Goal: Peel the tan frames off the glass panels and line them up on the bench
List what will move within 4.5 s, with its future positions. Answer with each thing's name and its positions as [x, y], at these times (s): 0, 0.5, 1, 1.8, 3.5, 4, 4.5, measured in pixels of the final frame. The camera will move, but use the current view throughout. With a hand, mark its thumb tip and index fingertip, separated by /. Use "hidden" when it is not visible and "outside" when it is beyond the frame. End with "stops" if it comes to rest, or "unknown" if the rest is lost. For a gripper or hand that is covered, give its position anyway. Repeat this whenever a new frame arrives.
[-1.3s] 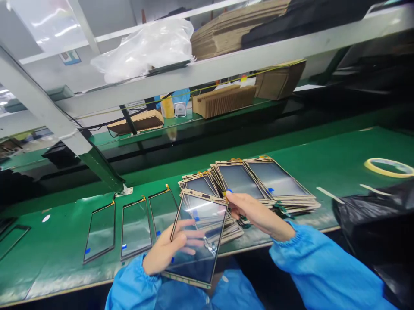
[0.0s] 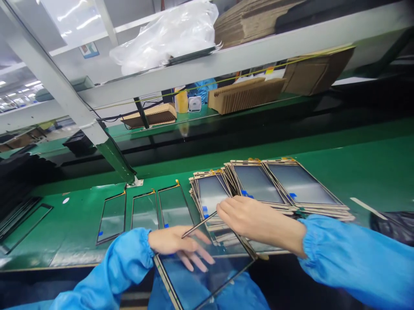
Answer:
glass panel with blue tab: [206, 265] [206, 221] [213, 196] [206, 203] [142, 228] [116, 224] [116, 219]
left hand: [203, 247]/[210, 247] [197, 212]/[200, 202] [200, 202]/[200, 189] [207, 227]/[207, 207] [137, 229]/[135, 220] [109, 222]/[110, 218] [112, 222]/[108, 213]

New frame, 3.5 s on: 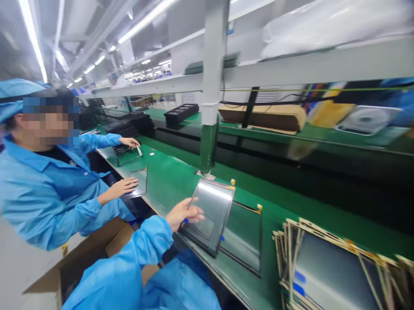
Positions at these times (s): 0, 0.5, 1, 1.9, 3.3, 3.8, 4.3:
glass panel with blue tab: [209, 215] [179, 190] [181, 187] stops
glass panel with blue tab: [336, 277] [336, 277] [336, 277] [381, 286] outside outside [380, 297]
tan peel-off frame: [336, 277] [336, 277] [336, 277] [377, 284] outside hidden hidden
left hand: [198, 210]/[197, 200] [174, 184]/[175, 181] [177, 186]/[176, 177] [363, 287]/[343, 255] outside [295, 275]/[305, 269] [318, 264]/[319, 244]

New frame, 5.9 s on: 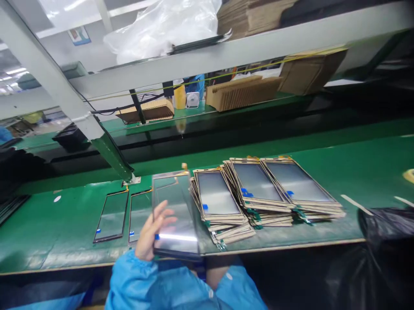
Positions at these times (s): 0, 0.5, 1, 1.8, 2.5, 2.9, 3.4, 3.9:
glass panel with blue tab: [175, 215] [72, 232] [78, 220] [79, 224] stops
glass panel with blue tab: [217, 193] [217, 193] [217, 193] [216, 193] [214, 242] [201, 249] [212, 272] [218, 270]
tan peel-off frame: [217, 193] [217, 193] [217, 193] [216, 193] [214, 242] [201, 249] [212, 272] [218, 269]
left hand: [163, 216]/[163, 203] [68, 231]/[65, 225] [85, 204]/[82, 199] [202, 177]/[194, 168] [202, 235]/[207, 223] [204, 242]/[207, 232] [207, 252]/[213, 247] [212, 247]/[218, 245]

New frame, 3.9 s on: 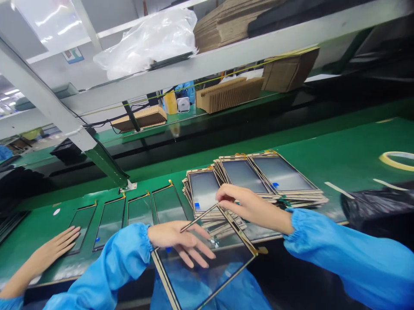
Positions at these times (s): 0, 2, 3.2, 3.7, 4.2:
glass panel with blue tab: [204, 258] [185, 234] [201, 249] [203, 231] [203, 219]
tan peel-off frame: [204, 258] [180, 250] [214, 228] outside hidden
left hand: [200, 240]/[209, 239] [174, 212]/[181, 205] [199, 234]/[201, 225] unknown
right hand: [220, 201]/[220, 205] [294, 254]/[295, 267] [221, 210]/[223, 210] unknown

